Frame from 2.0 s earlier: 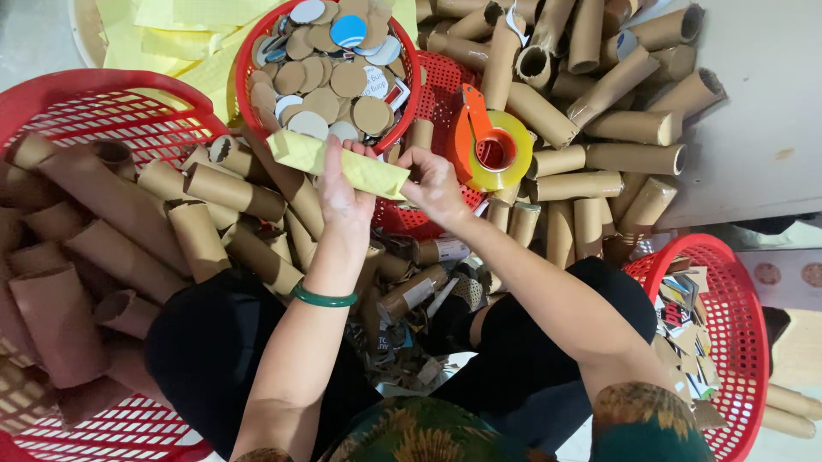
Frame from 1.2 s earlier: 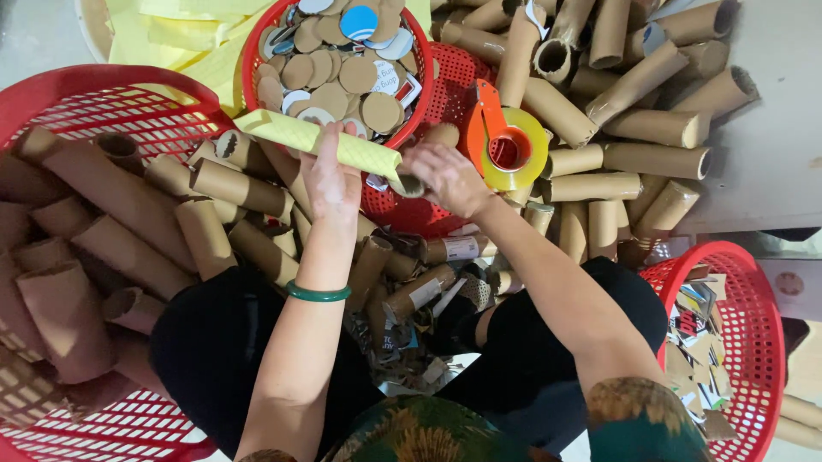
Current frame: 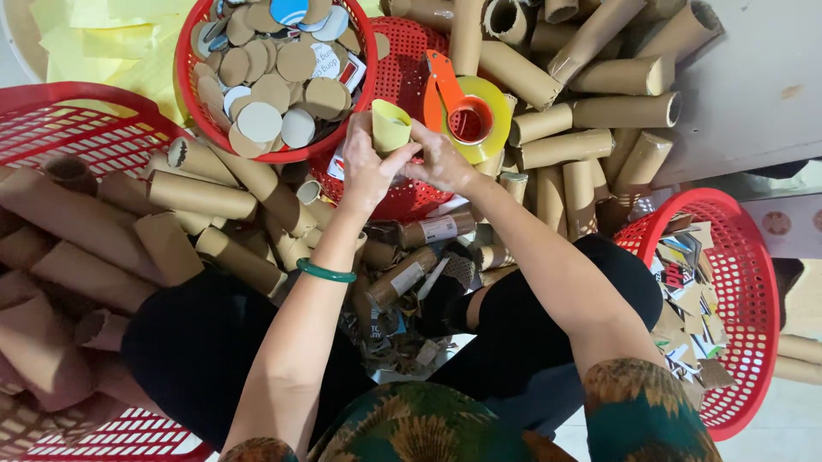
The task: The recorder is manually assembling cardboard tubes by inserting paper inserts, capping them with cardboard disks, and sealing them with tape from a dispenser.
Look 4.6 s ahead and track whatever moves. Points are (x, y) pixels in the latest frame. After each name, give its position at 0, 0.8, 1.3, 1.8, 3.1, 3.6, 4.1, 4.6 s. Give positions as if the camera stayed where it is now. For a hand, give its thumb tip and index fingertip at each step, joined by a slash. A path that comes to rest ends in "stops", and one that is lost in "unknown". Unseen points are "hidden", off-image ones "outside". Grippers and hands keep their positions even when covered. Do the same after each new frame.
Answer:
rolled yellow paper: (390, 127) (389, 160) (390, 160) (391, 165) (391, 165) hidden hidden hidden
brown cardboard tube with white label: (398, 157) (388, 174) (385, 168) (385, 167) (377, 175) stops
orange tape dispenser: (462, 112) (462, 112) (462, 112) (459, 101) (484, 132) (488, 142) (483, 158) (478, 171)
brown cardboard disk: (324, 98) (324, 98) (324, 98) (324, 98) (326, 90) (376, 159) stops
left hand: (414, 146)/(383, 119) (372, 151)/(386, 136) (378, 159)/(383, 142) (361, 146)/(384, 133) (339, 110)/(313, 75) (384, 183)/(349, 102) (389, 182)/(364, 107) (384, 142)/(347, 93)
right hand: (398, 170)/(391, 121) (398, 160)/(406, 153) (401, 152)/(404, 140) (421, 135)/(449, 86) (499, 146)/(503, 106) (504, 156)/(505, 118) (499, 172)/(497, 133) (509, 178)/(499, 139)

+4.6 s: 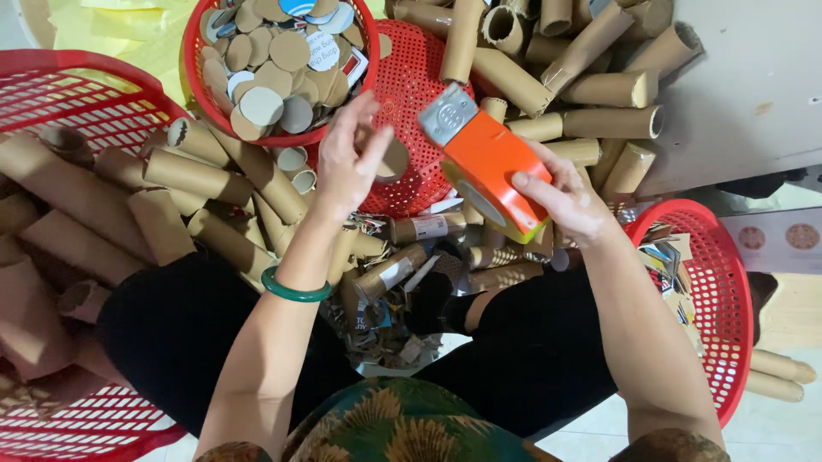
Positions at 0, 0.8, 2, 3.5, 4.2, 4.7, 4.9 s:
brown cardboard tube with white label: (390, 169) (390, 169) (390, 162) hidden (388, 159) (396, 157) (395, 149)
orange tape dispenser: (488, 167) (511, 195) (486, 160) (474, 175) (479, 175) (473, 177) (466, 165)
brown cardboard disk: (390, 158) (390, 158) (390, 151) hidden (390, 143) (397, 146) (397, 135)
left hand: (397, 137)/(365, 86) (334, 126)/(336, 128) (411, 159)/(379, 130) (388, 132)/(389, 118) (355, 130)/(354, 131) (430, 156)/(383, 115) (420, 136)/(388, 117)
right hand: (517, 175)/(507, 140) (531, 205)/(514, 174) (463, 202)/(467, 147) (502, 200)/(483, 150) (486, 191)/(488, 151) (468, 187)/(475, 155) (455, 197)/(464, 148)

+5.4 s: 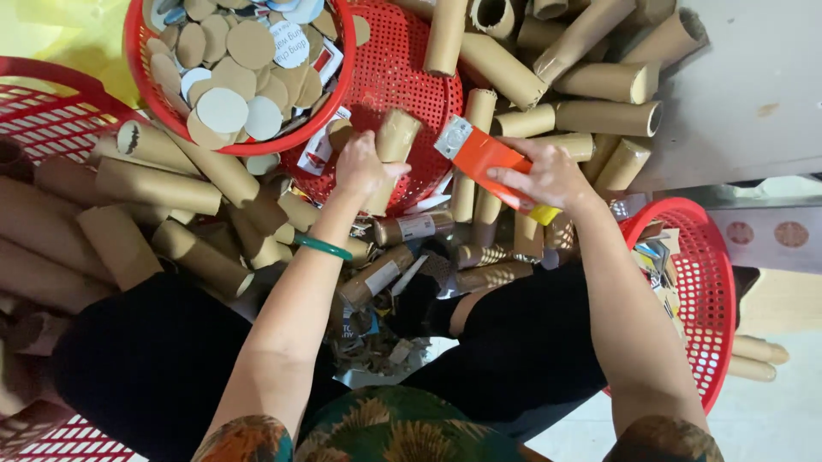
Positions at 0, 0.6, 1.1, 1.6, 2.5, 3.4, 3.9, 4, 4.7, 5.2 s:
rolled yellow paper: hidden hidden hidden hidden hidden (376, 193) (383, 142) (384, 147) (391, 155) (391, 155)
brown cardboard tube with white label: (389, 160) (380, 149) (373, 152) (379, 149) (381, 135) (389, 152) (384, 153) (384, 156) (388, 167) (388, 167)
orange tape dispenser: (493, 167) (450, 168) (448, 151) (444, 149) (488, 163) (511, 132) (489, 152) stops
brown cardboard disk: (403, 118) (391, 110) (383, 106) (388, 105) (392, 104) (396, 100) hidden hidden hidden hidden
white cardboard disk: (222, 110) (222, 110) (222, 110) (222, 110) (222, 110) (222, 110) (222, 110) (222, 110) (229, 105) (356, 122)
left hand: (409, 167)/(369, 135) (382, 141)/(393, 138) (368, 114)/(371, 121) (366, 132)/(355, 101) (388, 161)/(364, 118) (366, 136)/(395, 136) (361, 143)/(378, 131) (363, 144)/(381, 133) (254, 112)/(213, 79) (333, 118)/(342, 111)
right hand: (490, 177)/(499, 144) (464, 181)/(449, 146) (445, 165)/(447, 127) (438, 157)/(449, 125) (493, 174)/(498, 143) (477, 169)/(500, 108) (475, 172)/(489, 120) stops

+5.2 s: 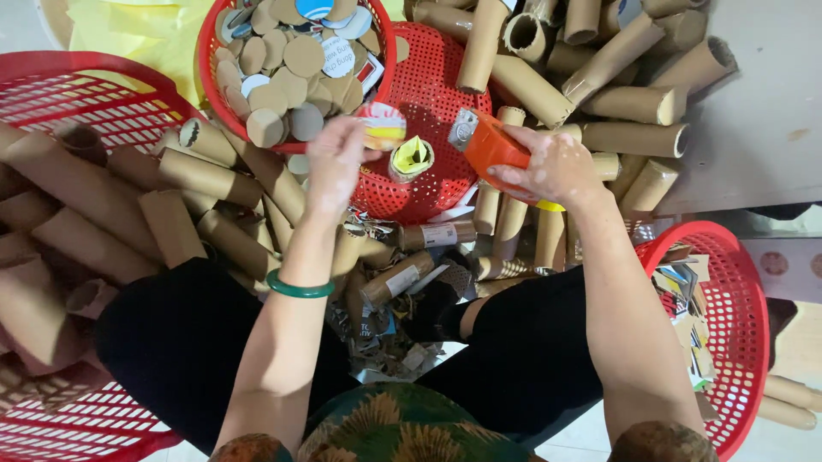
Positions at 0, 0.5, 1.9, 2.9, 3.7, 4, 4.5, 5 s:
orange tape dispenser: (501, 154) (506, 159) (481, 169) (479, 186) (493, 164) (500, 173) (505, 166) (470, 184)
white cardboard disk: (380, 126) (407, 139) hidden (407, 151) (411, 145) (407, 151) (402, 152) hidden
left hand: (359, 122)/(368, 117) (391, 135)/(386, 130) (398, 114)/(404, 116) (414, 154)/(403, 124) (423, 158)/(404, 117) (405, 178)/(417, 120) (414, 187)/(395, 105) (390, 131)/(399, 135)
right hand: (492, 173)/(506, 128) (497, 177)/(512, 131) (503, 195)/(490, 139) (475, 194)/(481, 163) (466, 206)/(475, 153) (492, 192)/(498, 146) (510, 181)/(520, 131) (495, 208)/(478, 153)

